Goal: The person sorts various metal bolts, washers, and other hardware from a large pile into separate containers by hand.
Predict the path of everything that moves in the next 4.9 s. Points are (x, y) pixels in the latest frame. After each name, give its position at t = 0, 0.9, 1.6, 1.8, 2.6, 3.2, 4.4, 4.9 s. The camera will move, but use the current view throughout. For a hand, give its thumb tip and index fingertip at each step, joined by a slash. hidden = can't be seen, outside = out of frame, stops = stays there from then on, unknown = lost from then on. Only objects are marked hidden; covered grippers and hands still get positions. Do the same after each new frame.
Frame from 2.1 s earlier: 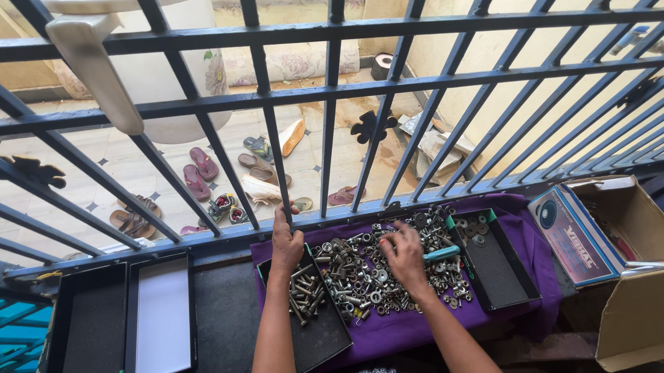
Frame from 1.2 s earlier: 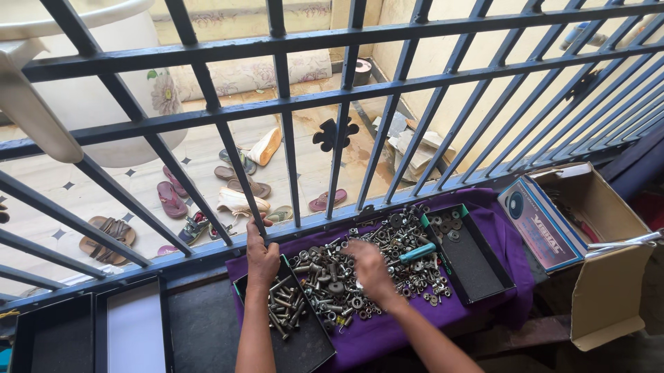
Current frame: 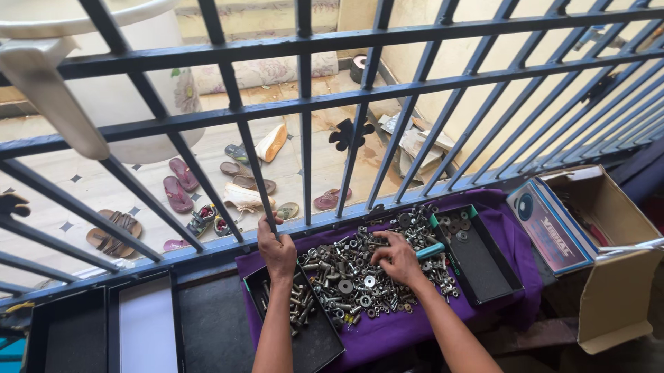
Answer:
teal-handled screwdriver: (428, 251) (428, 251) (440, 245) (439, 250) (439, 270) stops
left hand: (279, 239)/(276, 216) (283, 229)/(277, 217) (293, 209)/(275, 228) (293, 216)/(279, 229) (290, 215)/(279, 232) (290, 213)/(276, 231) (288, 206)/(281, 227) (285, 206)/(282, 226)
right hand: (385, 258)/(376, 260) (385, 247)/(374, 235) (415, 266)/(405, 248) (417, 260)/(410, 251) (375, 257)/(378, 236) (389, 262)/(383, 247) (383, 274)/(366, 275) (388, 272)/(385, 270)

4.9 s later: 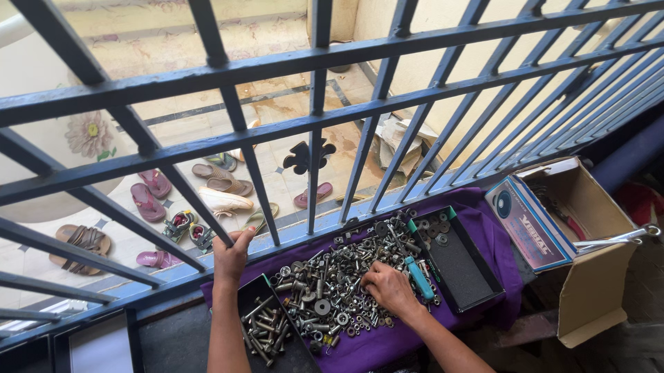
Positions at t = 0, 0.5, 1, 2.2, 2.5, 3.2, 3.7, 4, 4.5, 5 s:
right hand: (367, 286)/(364, 284) (366, 285)/(362, 278) (322, 303)/(320, 299) (384, 285)/(367, 281) (373, 284)/(370, 279) (325, 304)/(322, 277) (363, 276)/(353, 267) (384, 284)/(363, 249) (336, 316)/(296, 294) (390, 306)/(390, 270)

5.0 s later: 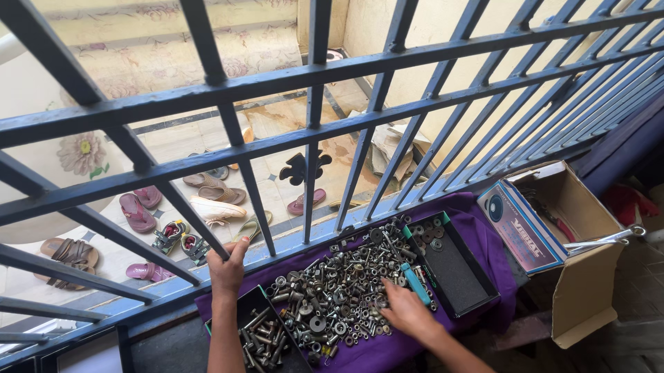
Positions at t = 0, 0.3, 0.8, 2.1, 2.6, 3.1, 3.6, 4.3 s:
teal-handled screwdriver: (415, 283) (415, 283) (415, 283) (415, 283) (405, 269) (376, 289) (346, 309) (346, 309)
right hand: (385, 313)/(384, 277) (344, 303)/(339, 286) (369, 268)/(365, 249) (311, 332)/(283, 323) (403, 276)/(403, 257) (362, 304)/(343, 266) (376, 288)/(365, 266) (384, 288)/(385, 281)

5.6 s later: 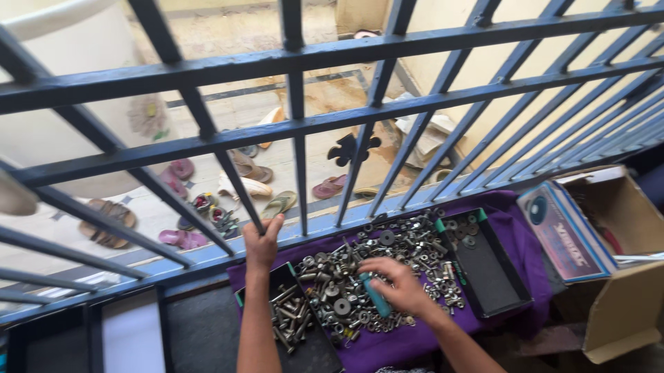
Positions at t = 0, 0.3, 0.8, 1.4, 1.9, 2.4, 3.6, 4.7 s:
black tray of washers: (485, 262) (485, 262) (485, 262) (501, 258) stops
right hand: (373, 284)/(362, 270) (432, 244)/(433, 225) (395, 237)/(419, 212) (467, 256)/(457, 249) (424, 229)/(436, 210) (418, 244)/(416, 231) (419, 239)/(417, 236) (330, 308)/(320, 287)

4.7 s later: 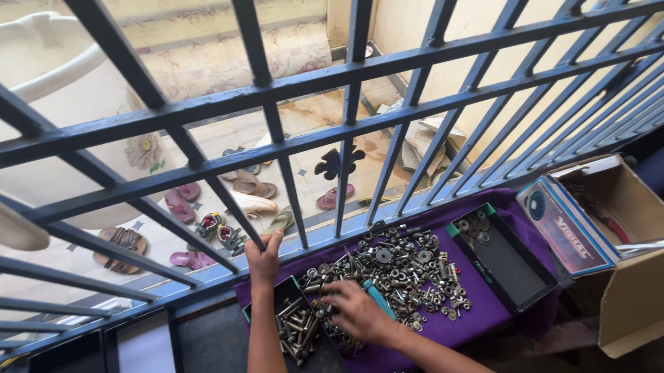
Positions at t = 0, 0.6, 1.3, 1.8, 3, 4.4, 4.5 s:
teal-handled screwdriver: (379, 299) (385, 299) (392, 299) hidden (424, 269) stops
right hand: (334, 319)/(323, 299) (344, 323)/(343, 307) (379, 274)/(374, 262) (357, 297)/(349, 283) (343, 323)/(326, 301) (358, 305)/(357, 304) (362, 298)/(359, 301)

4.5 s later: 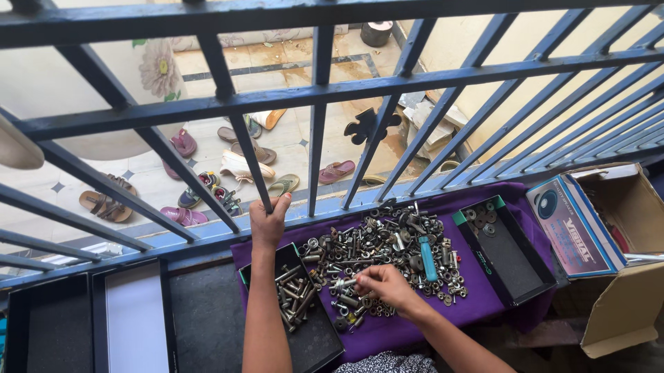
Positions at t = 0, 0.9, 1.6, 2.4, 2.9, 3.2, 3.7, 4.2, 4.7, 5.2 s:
right hand: (359, 279)/(356, 282) (342, 259)/(337, 245) (382, 242)/(383, 239) (325, 281)/(325, 270) (361, 269)/(369, 263) (395, 235)/(386, 236) (387, 240)/(381, 239) (389, 241)/(377, 238) (392, 237)/(389, 218) (362, 256)/(359, 245)

